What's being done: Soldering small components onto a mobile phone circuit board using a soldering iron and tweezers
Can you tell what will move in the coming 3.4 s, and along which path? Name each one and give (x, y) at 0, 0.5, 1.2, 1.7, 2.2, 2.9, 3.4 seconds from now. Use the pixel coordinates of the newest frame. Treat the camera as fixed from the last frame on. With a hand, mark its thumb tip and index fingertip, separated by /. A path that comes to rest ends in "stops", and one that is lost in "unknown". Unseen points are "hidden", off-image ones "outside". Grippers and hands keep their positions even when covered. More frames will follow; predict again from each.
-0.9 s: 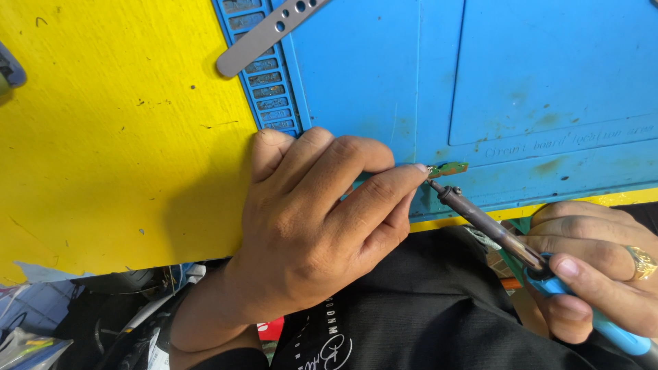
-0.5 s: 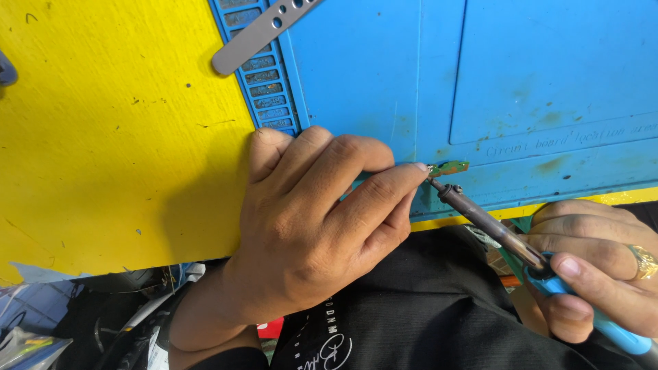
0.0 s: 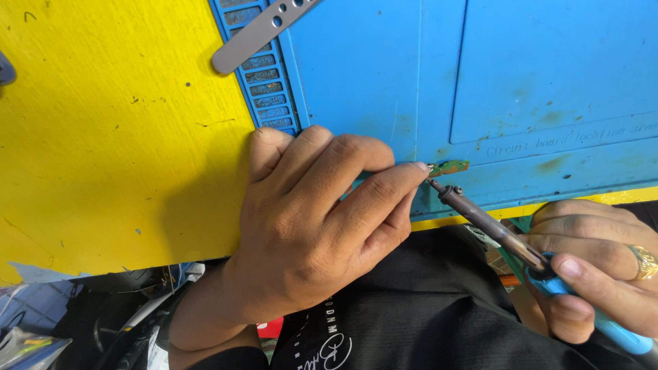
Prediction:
blue-handled soldering iron: (546, 276) (544, 275) (544, 275) (564, 280) (587, 278) outside outside
small green circuit board: (434, 171) (434, 171) (435, 171) (436, 170) (435, 185) (463, 207) (448, 242)
left hand: (405, 163)/(415, 172) (406, 163)/(412, 173) (406, 167)/(411, 173) (410, 175)/(413, 171) (418, 184)/(424, 176) (443, 220)/(446, 210) (432, 248)/(428, 238)
right hand: (570, 282)/(553, 254) (585, 299)/(564, 261) (587, 298)/(565, 258) (619, 308)/(579, 267) (604, 301)/(593, 267) (605, 251)/(653, 244) (579, 229)/(611, 232)

